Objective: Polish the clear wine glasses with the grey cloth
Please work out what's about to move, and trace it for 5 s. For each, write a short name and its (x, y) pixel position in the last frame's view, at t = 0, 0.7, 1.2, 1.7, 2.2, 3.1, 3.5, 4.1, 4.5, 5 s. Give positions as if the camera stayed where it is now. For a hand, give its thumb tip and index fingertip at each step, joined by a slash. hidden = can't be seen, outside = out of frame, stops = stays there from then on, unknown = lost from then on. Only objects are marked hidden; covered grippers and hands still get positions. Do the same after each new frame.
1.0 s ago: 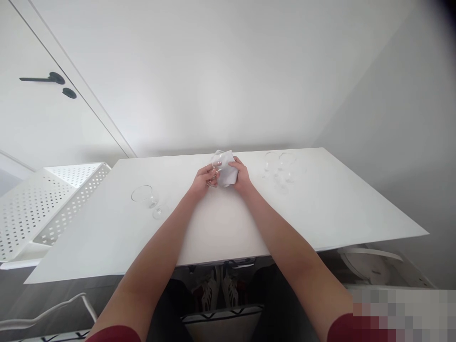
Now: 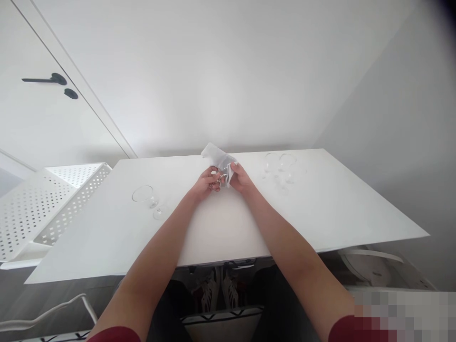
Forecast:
grey cloth: (220, 161) (227, 171) (226, 168) (226, 165) (233, 171) (211, 180) (207, 184) (211, 180) (232, 166) (229, 168)
clear wine glass: (222, 171) (222, 175) (224, 167) (223, 172) (230, 171) (207, 167) stops
left hand: (221, 174)/(219, 173) (224, 183)/(217, 180) (223, 174)/(210, 174) (220, 181)/(211, 176) (227, 180)/(216, 178) (207, 161)/(211, 161) (205, 161)/(206, 159) (207, 160)/(211, 163) (207, 161)/(204, 158) (215, 169)/(204, 159)
right hand: (231, 163)/(223, 165) (218, 165)/(222, 171) (227, 161)/(222, 158) (217, 166)/(225, 156) (238, 154)/(233, 159) (215, 163)/(208, 175) (203, 181)/(205, 179) (209, 173)/(210, 177) (239, 159)/(236, 162) (222, 167)/(227, 164)

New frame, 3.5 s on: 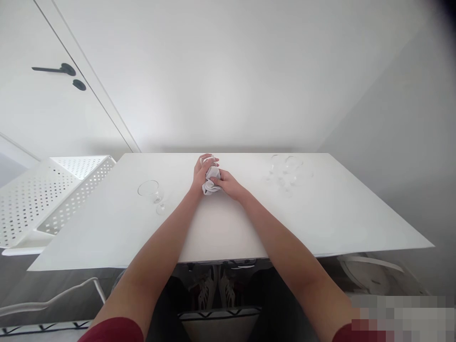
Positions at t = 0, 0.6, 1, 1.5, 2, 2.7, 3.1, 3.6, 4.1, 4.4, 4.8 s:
grey cloth: (212, 181) (215, 178) (237, 165) (234, 167) (240, 161) (234, 166) (226, 168) (233, 167) (229, 172) (227, 173) (233, 168)
left hand: (211, 159)/(212, 157) (213, 158)/(216, 162) (213, 159)/(210, 155) (221, 168)/(209, 157) (209, 160)/(203, 156) (213, 163)/(205, 154) (214, 163)/(205, 153) (226, 173)/(220, 158) (219, 168)/(213, 154) (210, 160)/(207, 154) (214, 162)/(208, 154)
right hand: (208, 179)/(209, 177) (214, 171)/(215, 175) (244, 158)/(241, 162) (227, 166)/(232, 163) (238, 162)/(242, 158) (232, 165)/(235, 162) (229, 159)/(225, 160) (231, 164)/(233, 162) (227, 162)/(227, 163) (228, 159)/(227, 165) (228, 159)/(229, 166)

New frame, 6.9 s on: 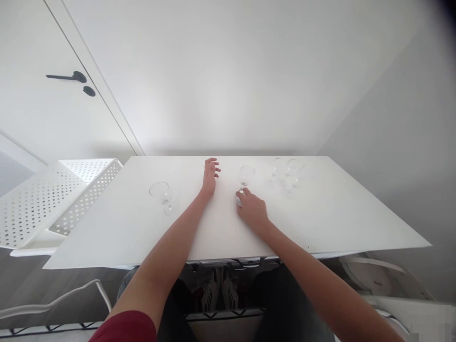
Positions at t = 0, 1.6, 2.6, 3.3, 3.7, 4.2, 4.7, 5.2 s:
grey cloth: (239, 199) (240, 215) (231, 168) (238, 166) (233, 168) (225, 168) (223, 169) (217, 169)
clear wine glass: (246, 179) (278, 176) stops
clear wine glass: (162, 195) (162, 195) (217, 160) (211, 163) (216, 165) (214, 165) (218, 165) (212, 165)
left hand: (211, 162)/(218, 161) (212, 161)/(217, 168) (221, 167)/(219, 163) (206, 159)/(207, 158) (214, 160)/(214, 160) (211, 160)/(211, 160) (213, 162)/(214, 160) (206, 159)/(209, 161)
right hand: (240, 203)/(238, 196) (238, 214)/(235, 209) (218, 162)/(223, 167) (234, 166)/(239, 159) (228, 165)/(233, 168) (226, 169)/(226, 166) (224, 170)/(224, 167) (215, 177)/(220, 165)

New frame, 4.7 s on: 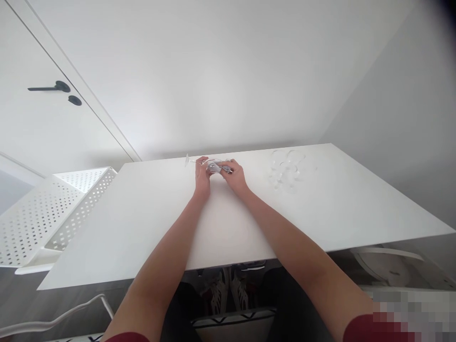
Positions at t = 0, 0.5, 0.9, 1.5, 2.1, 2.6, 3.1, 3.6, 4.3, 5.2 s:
grey cloth: (218, 168) (211, 169) (216, 171) (220, 168) (220, 169) (222, 167) (225, 167) (229, 167) (234, 170) (223, 164)
clear wine glass: (210, 165) (204, 166) (211, 168) (214, 165) (214, 166) (216, 164) (219, 165) (224, 167) (230, 171) (207, 162)
left hand: (206, 162)/(207, 160) (198, 159)/(202, 161) (210, 160)/(209, 162) (214, 162)/(214, 159) (216, 162)/(214, 157) (217, 164)/(214, 157) (219, 165)/(215, 157) (224, 170)/(222, 164) (225, 167)/(227, 169) (220, 166)/(216, 163)
right hand: (219, 169)/(219, 166) (210, 178)/(214, 165) (221, 165)/(219, 163) (223, 163)/(230, 167) (222, 165)/(230, 168) (227, 163)/(234, 166) (228, 162)/(234, 166) (234, 157)/(237, 164) (236, 158)/(246, 163) (232, 156)/(232, 157)

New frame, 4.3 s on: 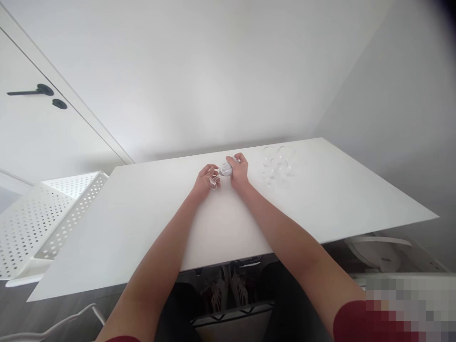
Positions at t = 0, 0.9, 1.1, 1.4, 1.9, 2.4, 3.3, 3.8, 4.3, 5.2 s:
grey cloth: (227, 168) (216, 163) (217, 166) (219, 169) (223, 167) (221, 166) stops
clear wine glass: (222, 170) (199, 162) (201, 162) (197, 162) (201, 163) (190, 162) (215, 165) (220, 165) (221, 163) (219, 159)
left hand: (217, 166)/(220, 168) (212, 165)/(209, 162) (213, 165)/(210, 164) (211, 163)/(206, 166) (215, 166)/(206, 169) (201, 162)/(196, 165) (222, 170)/(219, 176) (223, 172)/(220, 180) (222, 169)/(218, 181) (222, 169)/(222, 176)
right hand: (227, 156)/(239, 161) (224, 155)/(225, 155) (221, 157)/(223, 161) (220, 158)/(228, 165) (230, 150)/(232, 157) (230, 155)/(231, 155) (215, 160)/(217, 161) (218, 162)/(222, 155) (217, 163)/(220, 156) (226, 153)/(220, 162)

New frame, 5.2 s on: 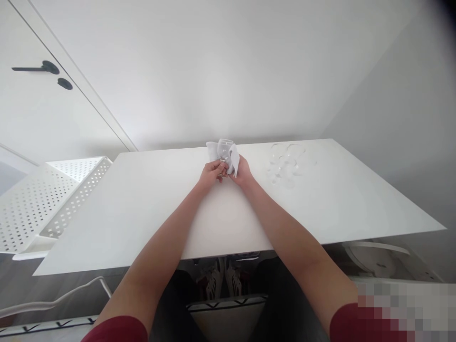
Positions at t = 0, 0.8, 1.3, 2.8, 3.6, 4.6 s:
grey cloth: (227, 157) (228, 165) (224, 162) (207, 174) (220, 166) (219, 166)
clear wine glass: (225, 152) (233, 155) (230, 150) (205, 157) (205, 155) (200, 154)
left hand: (227, 163)/(226, 170) (228, 175)/(226, 179) (209, 153)/(214, 155) (200, 151)/(207, 150) (211, 157)/(202, 147) (200, 150)/(204, 151)
right hand: (233, 147)/(226, 156) (226, 155)/(226, 151) (222, 153)/(222, 154) (207, 171)/(207, 169) (219, 160)/(218, 160) (218, 156)/(216, 162)

